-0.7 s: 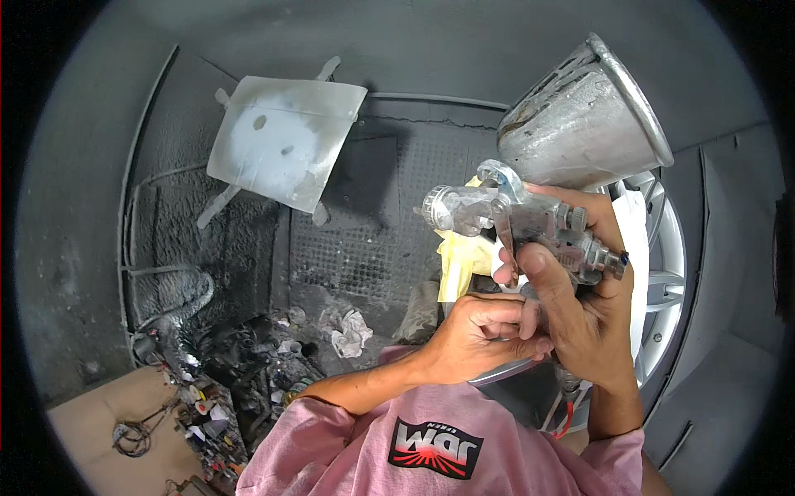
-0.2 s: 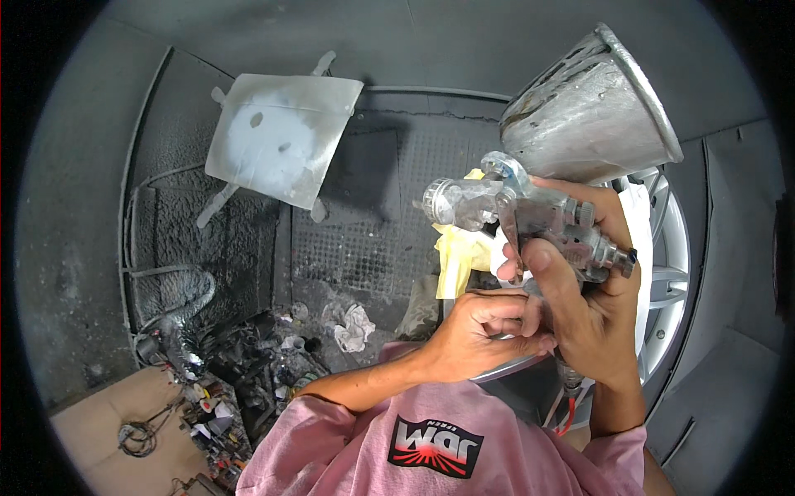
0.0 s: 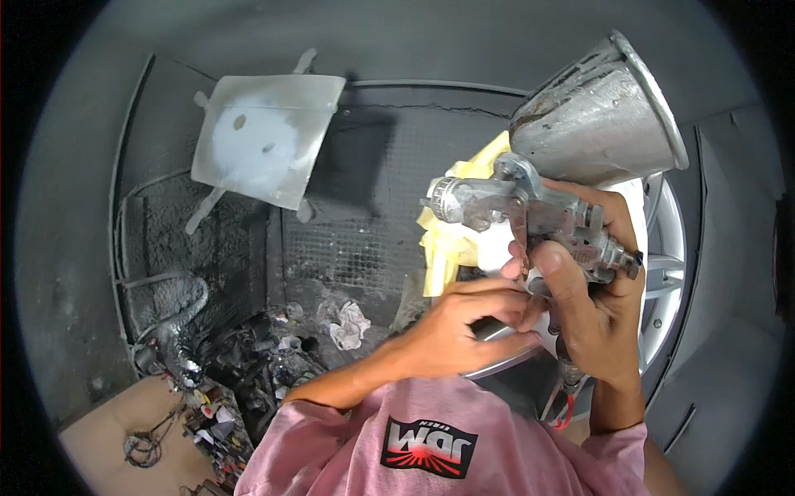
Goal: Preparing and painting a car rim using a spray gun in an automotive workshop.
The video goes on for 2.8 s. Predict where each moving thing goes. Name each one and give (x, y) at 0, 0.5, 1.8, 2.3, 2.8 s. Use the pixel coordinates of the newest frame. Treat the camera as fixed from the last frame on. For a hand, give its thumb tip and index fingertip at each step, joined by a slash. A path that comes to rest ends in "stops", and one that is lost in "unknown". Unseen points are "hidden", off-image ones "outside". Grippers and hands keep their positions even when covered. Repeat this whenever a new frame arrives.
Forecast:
metal spray gun with paint cup: (549, 213) (573, 264) (568, 265) (562, 272) (560, 267)
left hand: (523, 328)/(516, 319) (427, 251)/(413, 250) (555, 360)/(542, 352) stops
right hand: (541, 250)/(541, 193) (563, 287)/(567, 248) (565, 282)/(573, 242) (556, 290)/(563, 251) (554, 285)/(562, 246)

